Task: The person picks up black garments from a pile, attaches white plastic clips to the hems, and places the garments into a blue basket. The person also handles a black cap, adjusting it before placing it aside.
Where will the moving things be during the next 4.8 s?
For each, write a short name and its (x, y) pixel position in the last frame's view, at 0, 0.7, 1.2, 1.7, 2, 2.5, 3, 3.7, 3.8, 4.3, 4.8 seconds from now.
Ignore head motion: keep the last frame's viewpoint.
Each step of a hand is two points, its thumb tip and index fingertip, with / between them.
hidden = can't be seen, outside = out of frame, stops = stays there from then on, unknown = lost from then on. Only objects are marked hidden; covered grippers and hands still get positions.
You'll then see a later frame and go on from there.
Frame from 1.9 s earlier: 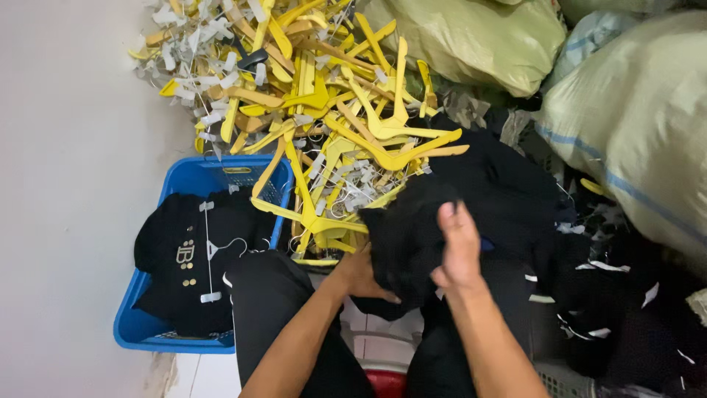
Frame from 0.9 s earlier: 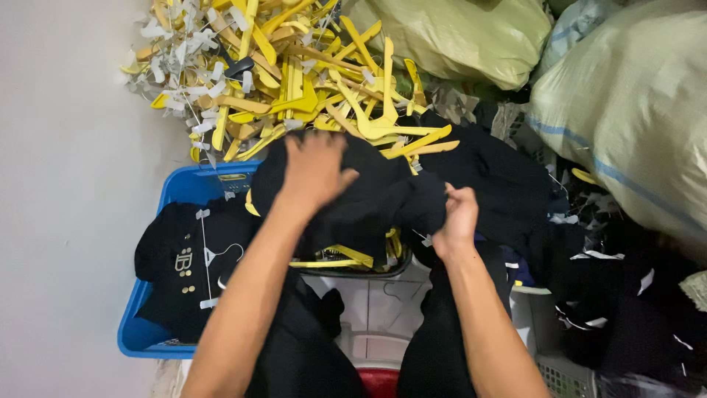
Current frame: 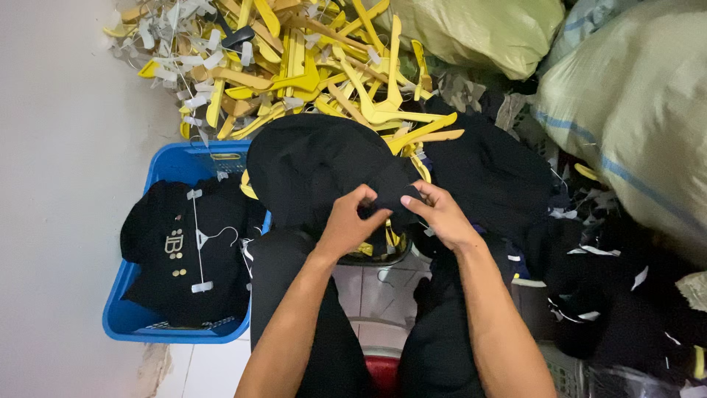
left hand: (389, 212)/(376, 202) (383, 197)/(382, 201) (388, 204)/(386, 205) (381, 195)/(376, 196) (390, 205)/(392, 183) (393, 206)/(388, 201) (395, 210)/(393, 204) (392, 210)/(390, 203) (392, 205)/(386, 206) (387, 199)/(389, 212) (389, 200)/(383, 215)
right hand: (405, 203)/(402, 198) (402, 205)/(405, 215) (402, 206)/(403, 215) (416, 190)/(404, 206) (404, 196)/(409, 212) (399, 194)/(412, 213) (398, 195)/(397, 205) (399, 187)/(400, 204) (393, 190)/(396, 200) (391, 191)/(391, 199) (390, 190)/(390, 191)

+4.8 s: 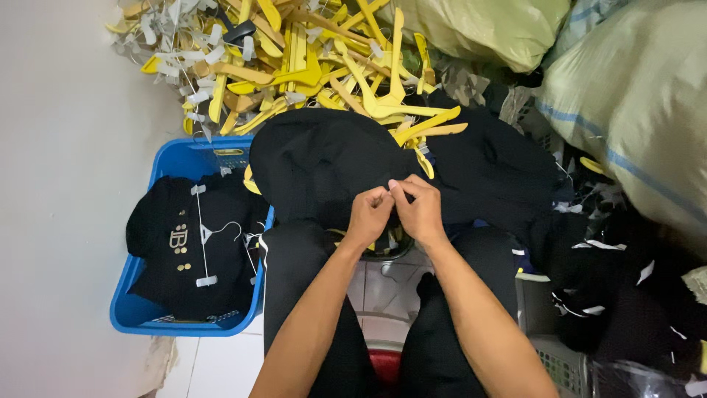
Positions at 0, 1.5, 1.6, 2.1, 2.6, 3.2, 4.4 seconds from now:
left hand: (390, 195)/(385, 210) (397, 191)/(391, 209) (397, 192)/(394, 206) (400, 197)/(397, 212) (389, 185)/(386, 205) (396, 188)/(391, 208) (392, 193)/(385, 183)
right hand: (391, 184)/(391, 185) (401, 184)/(400, 182) (401, 187)/(399, 190) (397, 188)/(399, 193) (399, 181)/(396, 186) (401, 181)/(403, 176) (417, 177)/(425, 174)

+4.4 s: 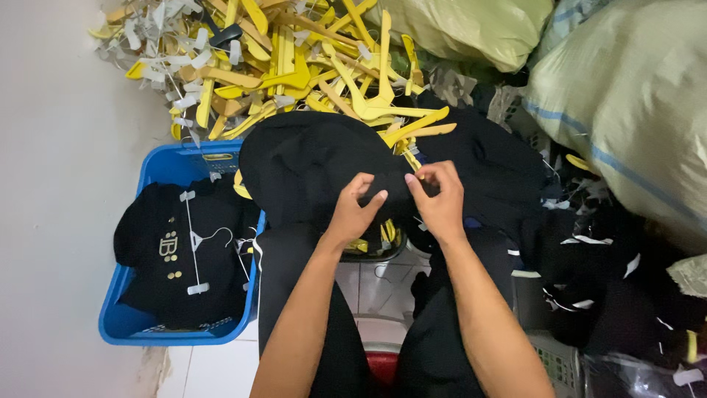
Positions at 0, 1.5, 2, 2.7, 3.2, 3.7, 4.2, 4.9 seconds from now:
black garment: (321, 167) (321, 169) (319, 168) (317, 168) (318, 169) (320, 171) (331, 185) (358, 167)
left hand: (387, 195)/(379, 186) (396, 207)/(390, 198) (380, 189)/(382, 197) (373, 194)/(376, 204) (373, 193)/(370, 204) (379, 200)/(378, 204) (355, 245)/(338, 242) (314, 191)/(321, 185)
right hand: (410, 180)/(419, 176) (402, 184)/(405, 181) (389, 190)/(392, 186) (385, 207)/(377, 199) (386, 230)/(369, 210) (379, 222)/(384, 186) (376, 225)/(402, 243) (420, 180)/(438, 162)

